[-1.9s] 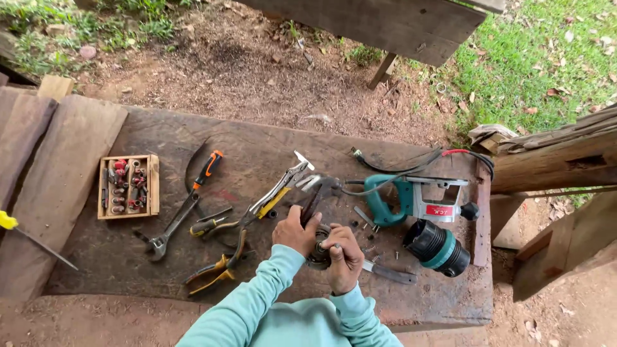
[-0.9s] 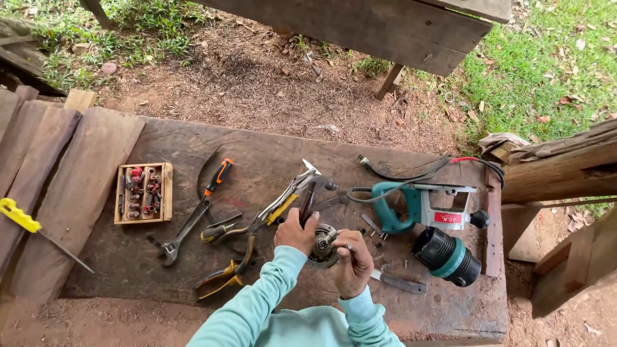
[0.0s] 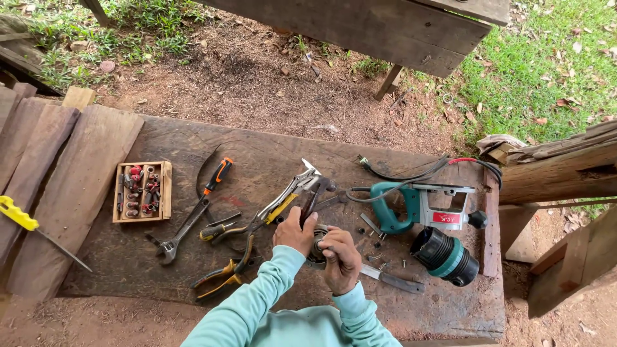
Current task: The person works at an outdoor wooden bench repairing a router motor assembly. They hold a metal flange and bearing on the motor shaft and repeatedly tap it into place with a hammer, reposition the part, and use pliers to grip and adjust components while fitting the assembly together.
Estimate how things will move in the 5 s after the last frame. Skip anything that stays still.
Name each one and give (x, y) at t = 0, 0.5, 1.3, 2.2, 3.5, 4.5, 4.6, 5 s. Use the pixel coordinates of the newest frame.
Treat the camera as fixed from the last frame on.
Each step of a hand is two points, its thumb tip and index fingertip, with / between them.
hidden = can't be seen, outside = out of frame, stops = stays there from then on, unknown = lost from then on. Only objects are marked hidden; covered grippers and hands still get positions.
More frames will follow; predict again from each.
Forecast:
claw hammer: (308, 208) (288, 279) (297, 294) (297, 235) (295, 232) (266, 281) (269, 303) (261, 294)
motor rotor with round metal flange: (318, 246) (310, 244) (310, 244) (316, 244) (315, 253) (301, 260) stops
left hand: (313, 215)/(300, 220) (264, 293)/(287, 261) (267, 313)/(291, 304) (313, 246)/(289, 238) (308, 241)/(302, 233) (257, 315)/(284, 277) (259, 317)/(275, 292) (260, 313)/(284, 278)
right hand: (324, 248)/(323, 242) (317, 253)/(319, 245) (314, 255)/(314, 250) (320, 257)/(319, 251) (323, 247)/(318, 241) (315, 255)/(313, 253) stops

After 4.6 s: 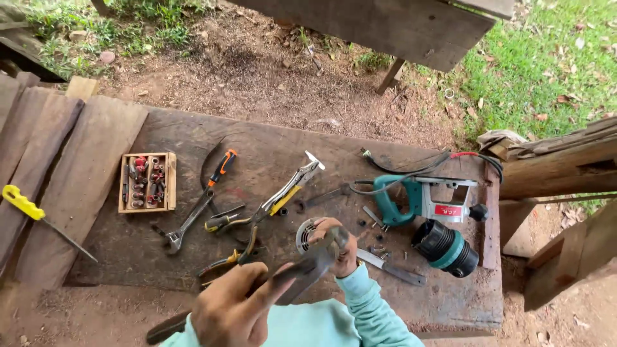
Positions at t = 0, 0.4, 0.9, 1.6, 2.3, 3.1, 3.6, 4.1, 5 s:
claw hammer: (280, 278) (266, 279) (280, 291) (252, 260) (284, 242) stops
motor rotor with round metal flange: (308, 236) (308, 236) (308, 236) (308, 236) (317, 234) (316, 235) (319, 233) (312, 234) (325, 252)
long-nose pliers with worn handles: (251, 225) (251, 225) (251, 225) (251, 225) (251, 225) (251, 225) (251, 225) (244, 224) (243, 238)
left hand: (271, 291)/(287, 265) (270, 291)/(293, 257) (272, 294)/(292, 261) (260, 262)/(257, 231) (322, 242)/(319, 239) (309, 253)/(309, 247) (280, 237)/(281, 232) (236, 237)/(240, 225) (249, 242)/(232, 249)
right hand: (317, 246)/(316, 240) (319, 243)/(316, 241) (321, 248)/(317, 246) (322, 247)/(318, 242) (304, 249)/(313, 221) (300, 252)/(310, 220) (297, 255)/(313, 220) (306, 253)/(307, 224) (316, 270)/(319, 241)

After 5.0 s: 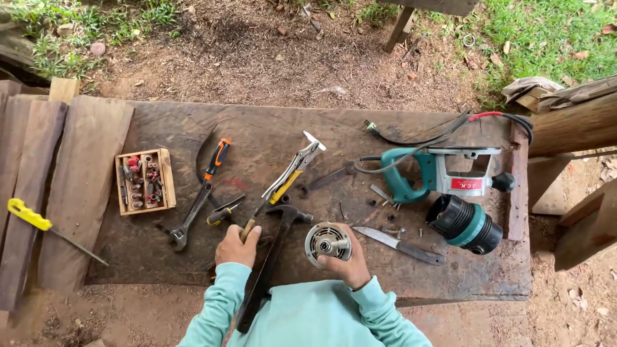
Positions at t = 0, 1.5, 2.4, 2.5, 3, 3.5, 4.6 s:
motor rotor with round metal flange: (328, 246) (327, 257) (326, 281) (324, 281) (333, 275) (342, 289) (338, 288)
long-nose pliers with worn handles: (250, 226) (282, 280) (280, 303) (276, 303) (274, 292) (304, 288) (304, 284)
left hand: (256, 229)/(241, 237) (281, 304)/(268, 294) (270, 315)/(258, 314) (268, 318)/(256, 317) (268, 310)/(253, 309) (281, 293)/(275, 273) (292, 295)/(282, 280)
right hand: (322, 260)/(326, 228) (318, 270)/(327, 239) (319, 293)/(325, 263) (318, 295)/(323, 264) (326, 293)/(333, 262) (345, 304)/(331, 272) (340, 304)/(328, 279)

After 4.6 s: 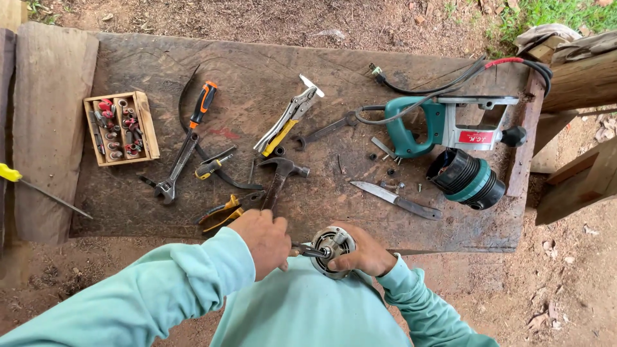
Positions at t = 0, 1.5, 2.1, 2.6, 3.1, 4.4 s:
motor rotor with round metal flange: (333, 252) (325, 243) (323, 241) (332, 232) (326, 231) (323, 232)
long-nose pliers with worn handles: (297, 249) (302, 248) (296, 241) (289, 254) (287, 244) (287, 241)
left hand: (284, 260)/(274, 245) (281, 258)/(271, 241) (282, 250)/(262, 236) (287, 273)/(263, 272) (288, 265)/(262, 271) (287, 258)/(264, 256)
right hand: (334, 268)/(322, 242) (322, 260)/(318, 229) (323, 262)/(317, 243) (325, 246)/(328, 218) (326, 237)/(330, 218) (324, 239)/(326, 219)

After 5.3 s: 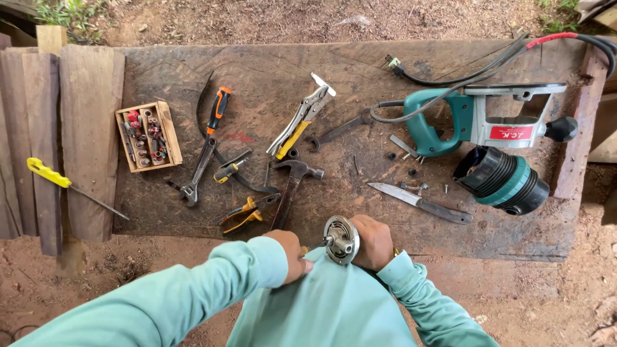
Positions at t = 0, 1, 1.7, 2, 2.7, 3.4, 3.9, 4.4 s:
motor rotor with round metal flange: (341, 240) (341, 240) (340, 235) (343, 234) (360, 236) (359, 240) (360, 238) (355, 240)
long-nose pliers with worn handles: (306, 251) (313, 254) (306, 246) (307, 241) (320, 253) (328, 257) (328, 260) (334, 266)
left hand: (310, 269)/(279, 279) (313, 275)/(303, 267) (291, 275)/(284, 262) (289, 253)/(284, 242) (285, 283)/(290, 258) (302, 267)/(294, 246) (296, 269)/(291, 251) (300, 273)/(297, 246)
right hand: (341, 246)/(343, 228) (342, 238)/(343, 222) (343, 239)/(344, 218) (344, 246)/(347, 225) (347, 250)/(353, 218) (346, 252)/(351, 225) (344, 251)/(351, 219) (342, 254)/(344, 224)

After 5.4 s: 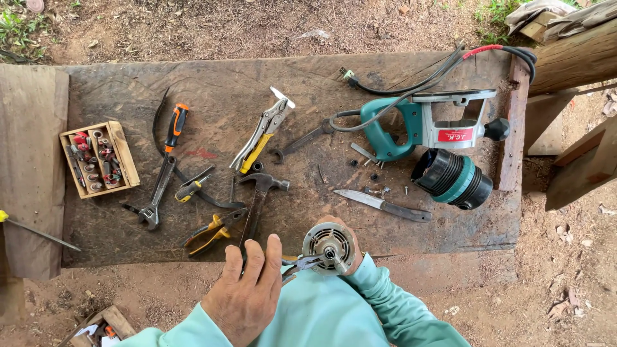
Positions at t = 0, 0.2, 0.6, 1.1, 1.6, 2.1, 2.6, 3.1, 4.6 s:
claw hammer: (251, 222) (251, 222) (251, 222) (251, 222) (251, 222) (251, 222) (251, 222) (251, 222) (273, 290)
motor rotor with round metal flange: (329, 249) (329, 247) (321, 240) (320, 212) (328, 215) (325, 218) stops
long-nose pliers with worn handles: (298, 264) (299, 263) (298, 257) (210, 189) (215, 175) (217, 181) stops
thin metal punch: (232, 188) (232, 188) (232, 188) (232, 188) (268, 196) (310, 205) (360, 216) (336, 219) hidden
left hand: (267, 282)/(268, 250) (271, 282)/(268, 253) (265, 272)/(258, 254) (229, 201)/(213, 203) (248, 192)/(234, 187) (238, 188)/(228, 185) (275, 225)/(278, 214) (287, 241)/(268, 219) (262, 310)/(260, 278)
right hand: (317, 261)/(317, 233) (317, 260)/(316, 233) (320, 253)/(314, 222) (312, 228)/(320, 200) (316, 226)/(336, 196) (325, 230)/(348, 191) (355, 232)/(361, 207) (333, 225)/(326, 215) (322, 231)/(322, 228)

